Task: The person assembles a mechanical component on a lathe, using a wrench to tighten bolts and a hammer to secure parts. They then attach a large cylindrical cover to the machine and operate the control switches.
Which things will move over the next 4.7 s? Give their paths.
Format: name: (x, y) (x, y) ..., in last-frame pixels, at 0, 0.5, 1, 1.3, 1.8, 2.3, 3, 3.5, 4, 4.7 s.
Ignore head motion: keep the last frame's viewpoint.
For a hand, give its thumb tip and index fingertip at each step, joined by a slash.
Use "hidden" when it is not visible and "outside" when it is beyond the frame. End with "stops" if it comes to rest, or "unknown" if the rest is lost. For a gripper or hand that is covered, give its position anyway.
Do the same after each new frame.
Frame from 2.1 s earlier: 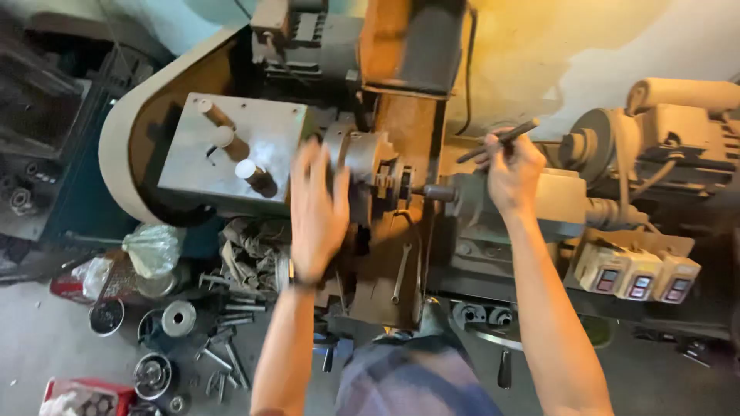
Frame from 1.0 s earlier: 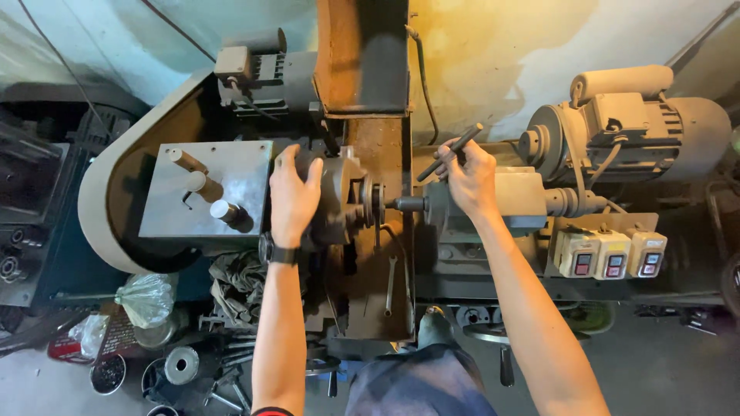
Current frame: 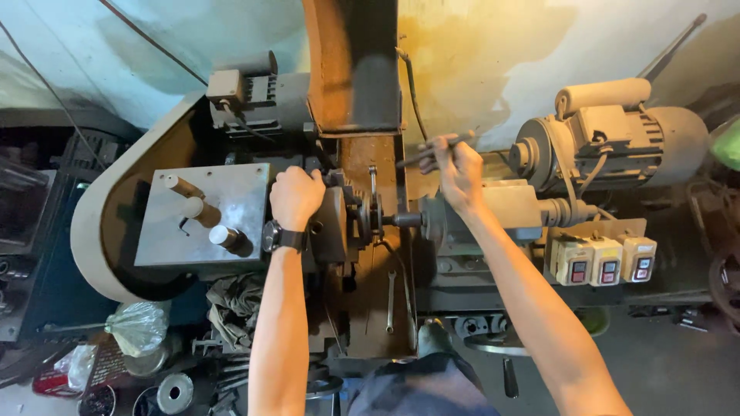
dark metal rod: (437, 149) (387, 138) (432, 165) (431, 169) (435, 167) (436, 170) (380, 140) (371, 150) (454, 148) (455, 156)
left hand: (317, 170)/(299, 182) (317, 170)/(296, 180) (304, 214)/(283, 198) (323, 290)/(295, 276) (308, 196)/(289, 183) (315, 268)/(285, 259) (317, 169)/(296, 181) (321, 169)/(298, 182) (310, 193)/(292, 185) (311, 170)/(292, 169)
right hand: (441, 140)/(431, 146) (382, 131)/(381, 137) (426, 162)/(424, 165) (424, 165)/(423, 169) (428, 161)/(427, 168) (432, 162)/(430, 169) (372, 127)/(380, 140) (360, 141)/(371, 154) (448, 143)/(449, 148) (449, 148)/(448, 154)

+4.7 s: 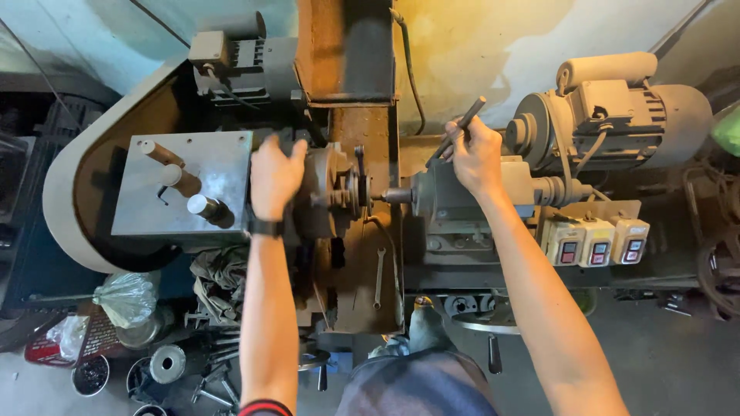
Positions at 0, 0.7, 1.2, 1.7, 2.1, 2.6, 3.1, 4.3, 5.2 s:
dark metal rod: (456, 132) (457, 130) (453, 122) (366, 123) (398, 98) (479, 128) (479, 125) (370, 117) (451, 106)
left hand: (301, 143)/(281, 141) (287, 198)/(251, 181) (300, 157)/(285, 158) (299, 161)/(280, 157) (299, 162)/(276, 157) (314, 260)/(294, 243) (308, 144)/(283, 137) (303, 148)/(283, 147) (302, 154)/(282, 148)
right hand: (449, 123)/(449, 130) (452, 120)/(451, 129) (453, 110)/(448, 118) (355, 112)/(372, 129) (392, 85)/(395, 98) (472, 120)/(469, 127) (474, 116)/(471, 123) (361, 100)/(374, 117) (446, 96)/(443, 102)

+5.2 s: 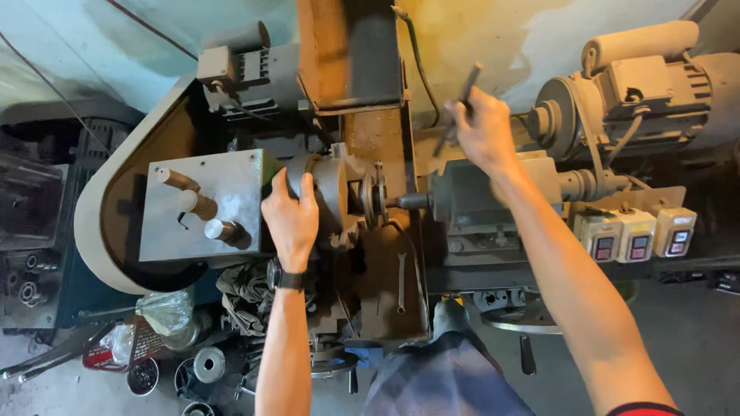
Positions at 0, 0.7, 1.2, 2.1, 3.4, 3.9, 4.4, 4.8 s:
dark metal rod: (458, 110) (468, 124) (471, 121) (395, 119) (484, 116) (487, 118) (485, 121) (479, 108)
left hand: (306, 175)/(288, 169) (309, 147)/(287, 136) (327, 265)/(301, 254) (316, 153)/(297, 165) (331, 266)/(306, 254) (312, 178)/(287, 163) (315, 247)/(282, 239) (314, 159)/(295, 170)
right hand: (453, 100)/(449, 107) (464, 122)/(462, 125) (469, 120)/(466, 122) (390, 100)/(396, 113) (483, 113)/(478, 113) (486, 115)/(481, 114) (484, 116)/(480, 116) (471, 99)/(470, 106)

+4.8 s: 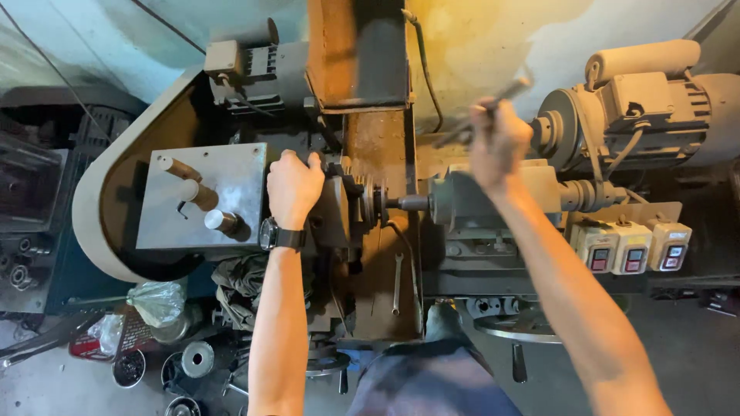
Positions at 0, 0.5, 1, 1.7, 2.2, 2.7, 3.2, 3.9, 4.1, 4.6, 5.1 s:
dark metal rod: (483, 112) (379, 126) (451, 99) (481, 128) (482, 127) (483, 128) (491, 124) (409, 109) (465, 112) (482, 132) (487, 130)
left hand: (315, 155)/(295, 165) (319, 152)/(297, 156) (311, 158)/(291, 156) (299, 193)/(281, 177) (319, 242)/(292, 229) (301, 180)/(274, 162) (307, 197)/(283, 176) (319, 160)/(296, 159) (315, 164)/(294, 161) (326, 265)/(293, 254) (318, 182)/(298, 171)
right hand: (476, 103)/(474, 110) (368, 113)/(385, 131) (450, 91)/(448, 94) (480, 124)/(478, 122) (480, 125)/(476, 125) (481, 125)/(478, 128) (488, 111)/(486, 124) (410, 97)/(403, 106) (457, 106)/(460, 106) (472, 130)/(483, 132) (478, 128)/(488, 129)

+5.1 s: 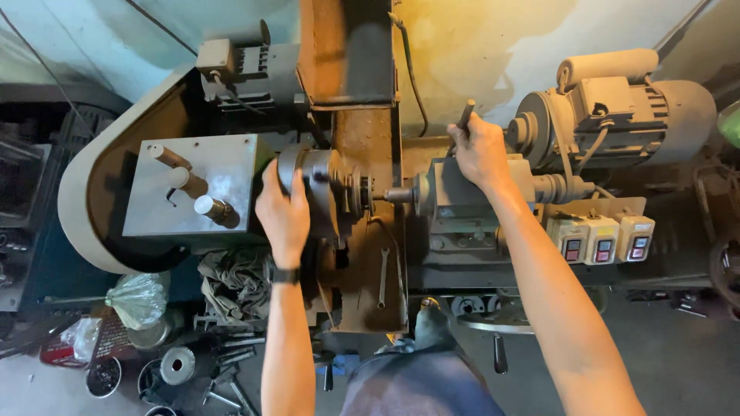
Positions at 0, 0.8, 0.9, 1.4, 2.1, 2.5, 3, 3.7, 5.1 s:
dark metal rod: (460, 129) (460, 136) (460, 135) (454, 129) (365, 132) (440, 97) (455, 129) (460, 129) (374, 122)
left hand: (302, 175)/(283, 166) (307, 165)/(281, 154) (300, 183)/(282, 171) (298, 154)/(272, 139) (308, 152)/(289, 162) (299, 154)/(278, 151) (309, 260)/(288, 246) (304, 222)/(276, 206) (311, 150)/(290, 159)
right hand: (452, 127)/(461, 128) (450, 134)/(456, 134) (451, 133)/(459, 136) (447, 129)/(447, 128) (355, 120)/(366, 134) (431, 99)/(429, 100) (450, 128)/(457, 129) (458, 128)/(456, 127) (365, 111)/(376, 125)

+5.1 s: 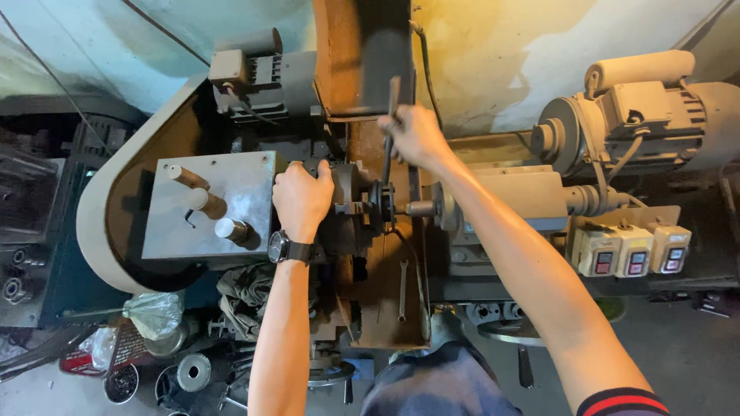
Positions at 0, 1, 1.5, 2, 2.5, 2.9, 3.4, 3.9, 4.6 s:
dark metal rod: (390, 131) (478, 136) (475, 136) (388, 132) (418, 112) (478, 135) (473, 138) (475, 139) (414, 315)
left hand: (324, 162)/(302, 171) (316, 193)/(299, 177) (321, 195)/(299, 177) (326, 160)/(306, 173) (324, 159)/(303, 166) (325, 235)/(295, 222) (317, 177)/(295, 161) (333, 272)/(306, 261) (326, 152)/(306, 165)
right hand: (380, 119)/(391, 134) (477, 136)/(474, 135) (474, 134)/(471, 135) (378, 118)/(388, 133) (413, 95)/(413, 110) (477, 134)/(474, 134) (470, 138)/(471, 136) (474, 138)/(473, 137) (421, 313)/(406, 303)

